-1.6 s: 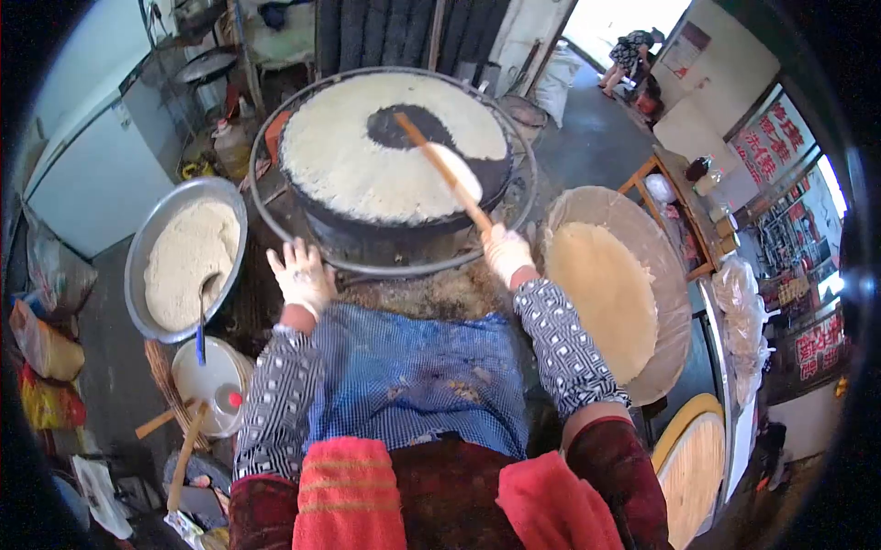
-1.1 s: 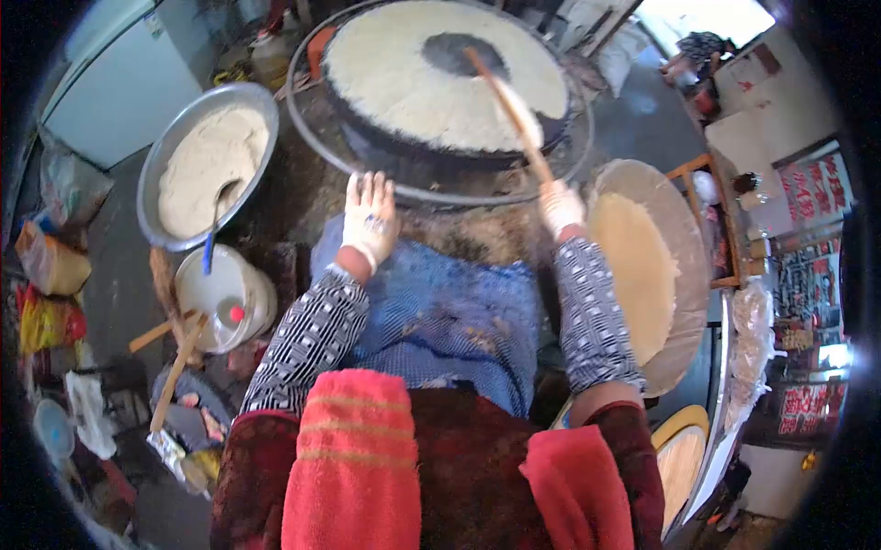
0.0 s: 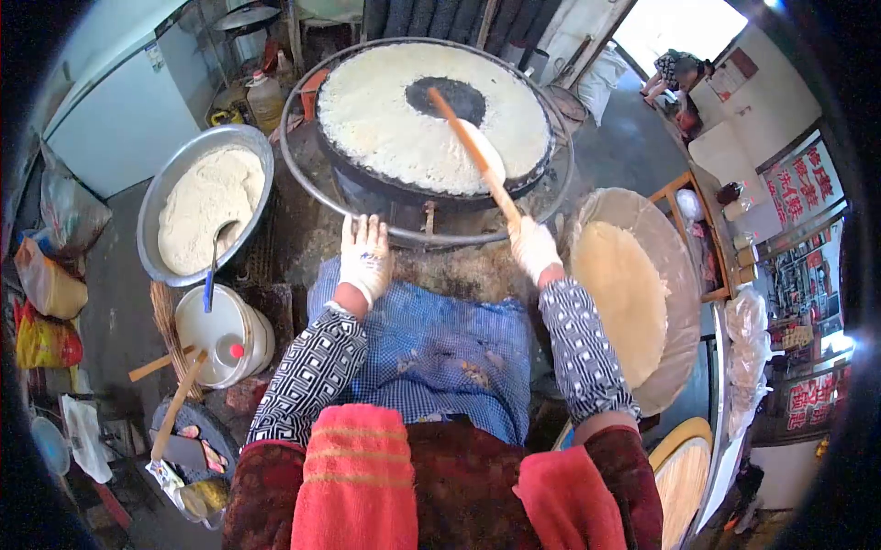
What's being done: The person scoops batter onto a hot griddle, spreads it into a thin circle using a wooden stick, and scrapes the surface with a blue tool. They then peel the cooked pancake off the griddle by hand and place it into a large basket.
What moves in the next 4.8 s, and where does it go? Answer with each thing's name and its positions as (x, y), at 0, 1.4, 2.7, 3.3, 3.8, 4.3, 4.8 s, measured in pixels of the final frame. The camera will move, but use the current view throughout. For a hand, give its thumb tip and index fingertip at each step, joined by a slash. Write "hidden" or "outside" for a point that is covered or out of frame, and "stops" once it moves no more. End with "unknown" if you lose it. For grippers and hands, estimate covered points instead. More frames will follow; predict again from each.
flat wooden spreading stick: (474, 154) (454, 148) (481, 152) (490, 153) (467, 148) (501, 148) (493, 155)
round rotating griddle with ring rail: (432, 120) (450, 112) (424, 119) (434, 115) (440, 113) (443, 115) (456, 112)
lump of white dough: (483, 151) (452, 125) (463, 114) (470, 114) (471, 111) stops
left hand: (390, 257)/(379, 223) (364, 237)/(351, 212) (329, 223)/(322, 195) (393, 257)/(383, 225) (371, 236)/(360, 203) (428, 255)/(421, 239) (359, 228)/(359, 194)
right hand: (512, 227)/(522, 232) (499, 215)/(510, 221) (524, 217)/(535, 222) (527, 219)/(535, 226) (524, 212)/(534, 216) (539, 213)/(548, 217) (537, 216)/(542, 222)

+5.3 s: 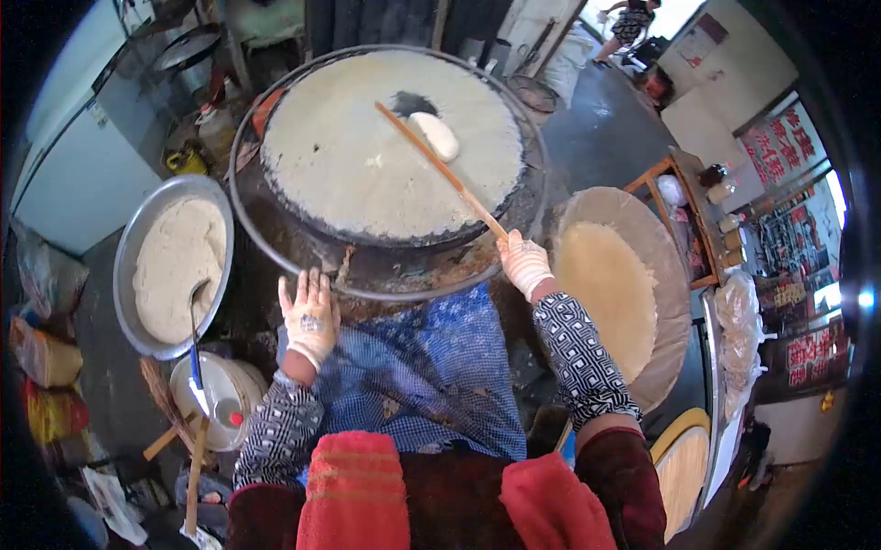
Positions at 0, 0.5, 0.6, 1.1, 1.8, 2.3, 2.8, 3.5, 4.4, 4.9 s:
flat wooden spreading stick: (442, 169) (459, 164) (439, 172) (463, 184) (484, 222) (438, 199) (423, 204) (425, 248) (436, 257) (434, 234)
metal ladle with blue handle: (194, 333) (194, 333) (194, 333) (194, 333) (194, 333) (194, 333) (194, 333) (194, 333) (163, 292) (403, 169)
lump of white dough: (435, 135) (447, 134) (440, 138) (437, 142) (436, 136) (415, 115) (398, 111) (373, 137) (428, 152) (438, 132)
left hand: (334, 308)/(322, 276) (299, 270)/(285, 240) (358, 285)/(347, 260) (327, 299)/(325, 285) (263, 253)/(262, 253) (439, 337)/(430, 317) (258, 261)/(250, 241) (337, 338)/(332, 315) (202, 349)/(183, 341) (419, 234)/(394, 207)
right hand: (505, 241)/(514, 245) (507, 236)/(518, 239) (499, 245)/(511, 247) (528, 246)/(537, 251) (484, 286)/(483, 269) (451, 253)/(447, 242) (431, 255)/(430, 240) (431, 298)/(426, 279) (438, 332)/(434, 313) (433, 290)/(425, 274)

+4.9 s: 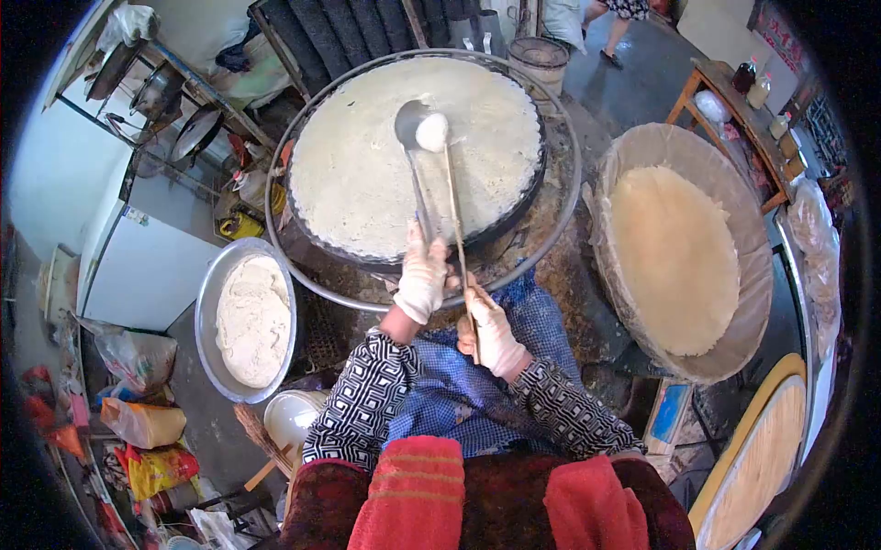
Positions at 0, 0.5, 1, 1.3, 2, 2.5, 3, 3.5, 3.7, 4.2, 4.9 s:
flat wooden spreading stick: (458, 236) (481, 202) (378, 231) (415, 191) (327, 259) (487, 170) (340, 260) (489, 153) (519, 130) (395, 246) (438, 192)
metal ladle with blue handle: (416, 179) (307, 228) (279, 365) (272, 351) (281, 350) stops
lump of white dough: (432, 132) (302, 175) (263, 341) hidden hidden hidden hidden hidden hidden hidden hidden
left hand: (442, 242)/(415, 220) (289, 287)/(300, 291) (274, 383)/(278, 385) (279, 334)/(265, 324) (405, 312)/(395, 303) (395, 316)/(373, 308) (435, 320)/(430, 294) (351, 308)/(349, 304) (316, 292)/(318, 292) (349, 311)/(345, 305) (383, 308)/(374, 303)
right hand: (469, 293)/(463, 278) (513, 262)/(508, 248) (454, 267)/(448, 267) (479, 230)/(469, 207) (382, 305)/(380, 284) (518, 224)/(523, 205) (408, 311)/(398, 291) (541, 210)/(534, 187) (543, 176)/(542, 160) (456, 300)/(452, 288) (493, 247)/(483, 226)

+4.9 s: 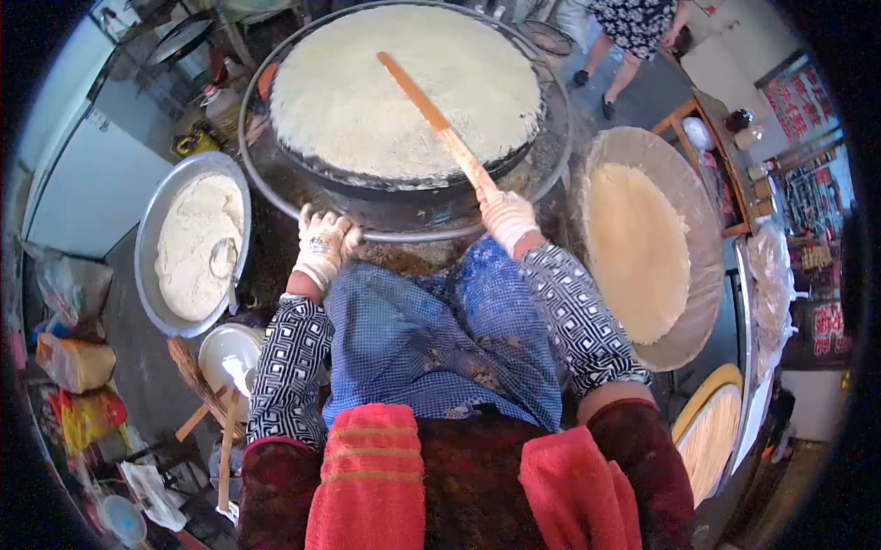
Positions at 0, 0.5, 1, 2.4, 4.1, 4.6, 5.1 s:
flat wooden spreading stick: (440, 128) (467, 132) (476, 104) (512, 131) (261, 398) hidden hidden
left hand: (359, 235)/(348, 228) (470, 255)/(446, 231) (468, 256)/(446, 231) (341, 245)/(331, 238) (190, 500)/(163, 488) (194, 320)/(180, 316) (172, 315)/(169, 300)
right hand: (483, 193)/(477, 172) (485, 192)/(485, 179) (512, 181)/(512, 155) (532, 204)/(530, 185) (310, 388)/(302, 376) (321, 373)/(317, 377) (385, 378)/(378, 358)

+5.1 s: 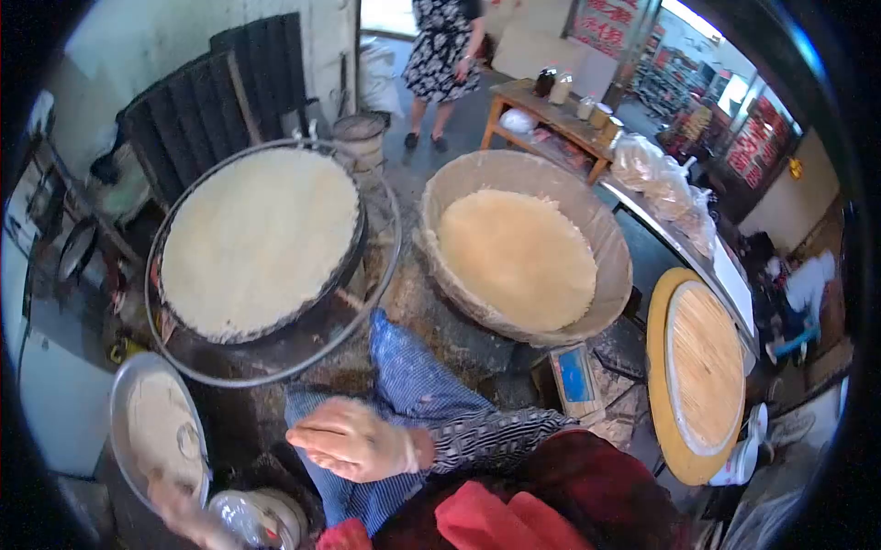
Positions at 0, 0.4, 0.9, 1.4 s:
long wooden peeling stick: hidden (345, 327) (398, 265) (374, 283)
left hand: (164, 471)/(158, 463) (367, 373)/(361, 341) (234, 389)/(226, 376) (384, 313)/(361, 271)
right hand: (315, 451)/(299, 438) (434, 397)/(429, 380) (444, 362)/(443, 342) (439, 369)/(435, 343)

